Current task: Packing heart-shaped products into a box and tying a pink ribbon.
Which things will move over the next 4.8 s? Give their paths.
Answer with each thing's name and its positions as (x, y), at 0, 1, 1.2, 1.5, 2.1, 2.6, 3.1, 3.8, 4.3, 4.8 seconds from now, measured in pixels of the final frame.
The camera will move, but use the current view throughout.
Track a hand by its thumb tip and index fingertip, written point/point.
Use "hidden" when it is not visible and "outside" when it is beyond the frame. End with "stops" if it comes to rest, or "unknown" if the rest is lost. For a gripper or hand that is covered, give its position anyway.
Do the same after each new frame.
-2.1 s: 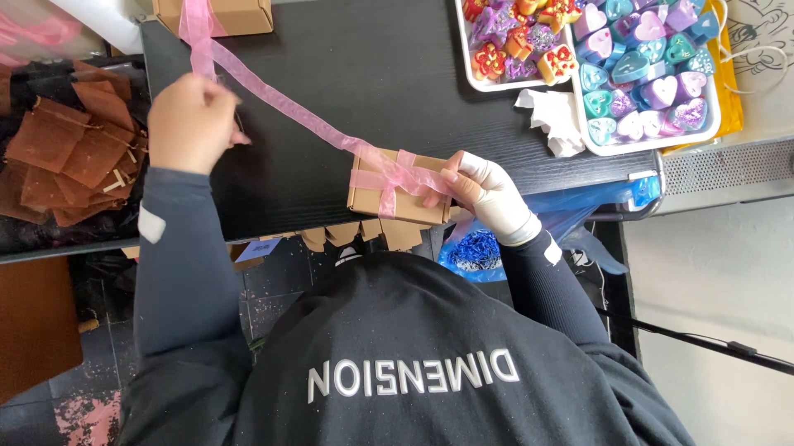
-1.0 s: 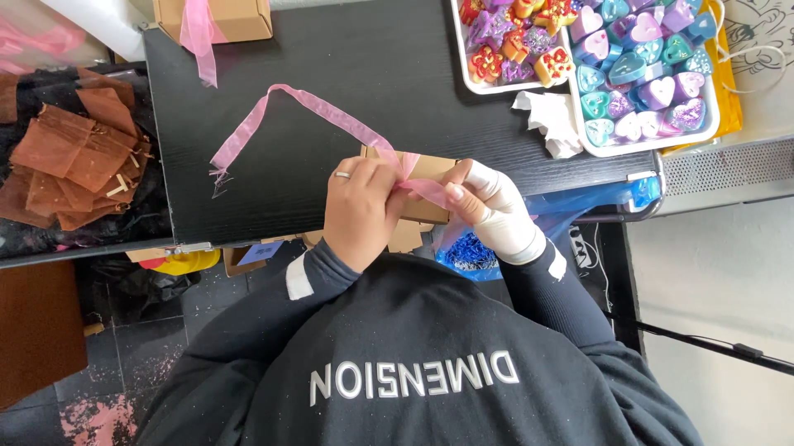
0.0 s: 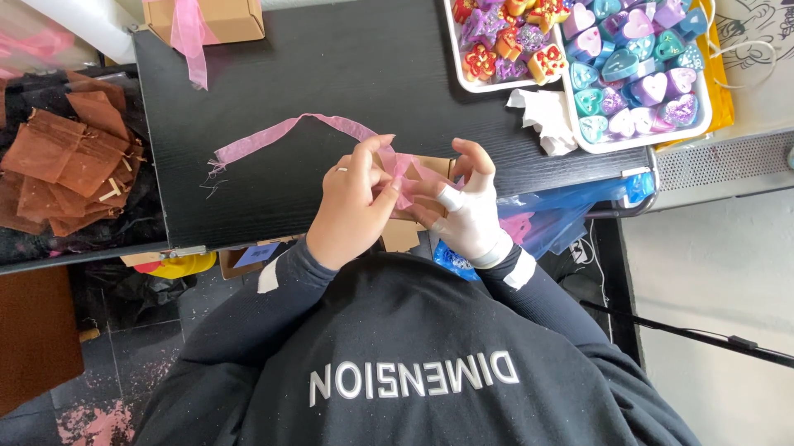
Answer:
small brown cardboard box: (407, 187) (382, 151) (382, 157) (396, 175) (387, 173) (388, 173) (410, 173) (410, 177) (413, 180) (415, 185)
sheer pink ribbon: (396, 165) (401, 155) (412, 159) (437, 187) (399, 184) (390, 181) (399, 167) (400, 171) (403, 174) (406, 180)
left hand: (395, 182)/(390, 140) (364, 115)/(391, 97) (402, 125)/(424, 108) (437, 187)/(455, 148) (404, 236)/(398, 203) (376, 217)/(366, 207) (347, 197)/(343, 204) (359, 200)/(357, 209) (377, 190)/(365, 179) (363, 195)/(352, 213)
right hand: (410, 205)/(415, 184) (517, 283)/(517, 269) (501, 282)/(491, 243) (506, 201)/(495, 203) (413, 194)/(428, 164) (427, 170)/(433, 165) (454, 154)/(446, 151) (443, 177)/(420, 148) (427, 169)/(431, 127) (433, 179)/(428, 172)

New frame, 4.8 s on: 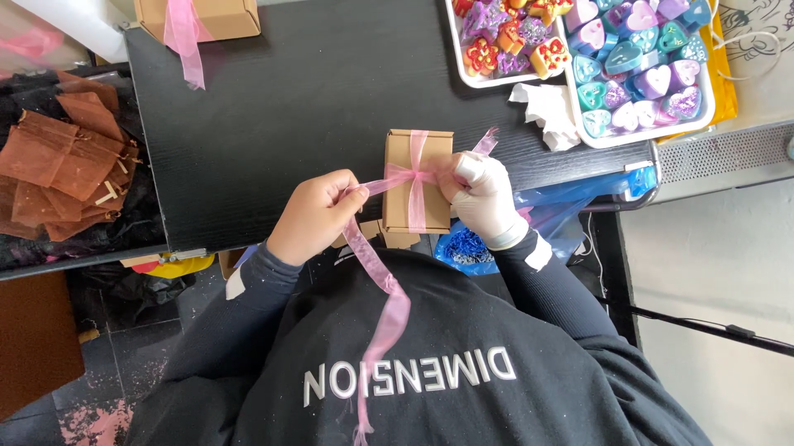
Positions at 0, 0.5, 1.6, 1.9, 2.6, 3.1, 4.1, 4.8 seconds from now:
sheer pink ribbon: (408, 176) (407, 178) (417, 169) (415, 161) (417, 164) (436, 164) (439, 171) (439, 173)
left hand: (364, 191)/(354, 209) (377, 218)/(369, 235) (409, 173)/(432, 160) (416, 171)/(421, 147) (415, 178)/(416, 148) (423, 177)/(430, 159) (438, 190)/(429, 99) (430, 177)/(439, 139)
right hand: (436, 175)/(431, 168) (435, 184)/(413, 174) (429, 176)/(426, 174) (431, 175)/(428, 171) (441, 148)/(445, 139) (455, 157)/(455, 123) (458, 136)/(449, 149) (449, 205)/(455, 198)

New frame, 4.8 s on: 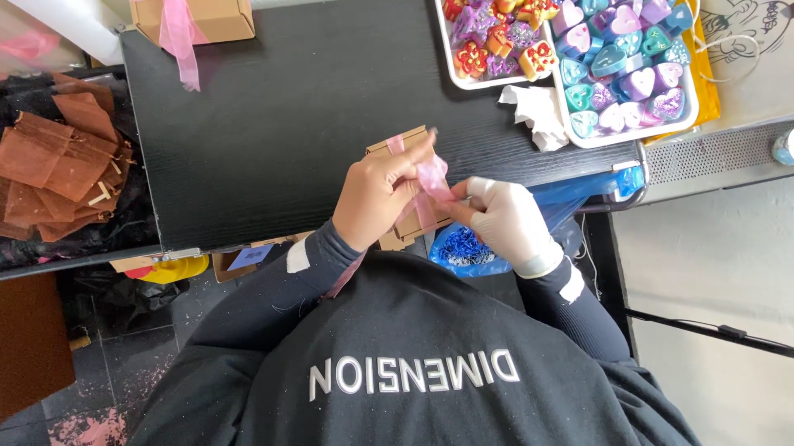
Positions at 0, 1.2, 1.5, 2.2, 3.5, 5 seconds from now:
small brown cardboard box: (411, 185) (411, 187) (414, 194) (409, 198) (398, 194) (384, 192)
sheer pink ribbon: (431, 177) (422, 188) (425, 197) (426, 192) (400, 193) (385, 193)
left hand: (422, 181)/(430, 145) (427, 189)/(433, 179) (424, 198)/(434, 189) (425, 192)/(419, 149) (363, 194)/(331, 154) (339, 198)/(317, 178)
right hand: (441, 208)/(447, 201) (443, 189)/(446, 180) (430, 193)/(444, 184) (430, 207)/(438, 187) (452, 174)/(455, 184) (478, 149)/(469, 129)

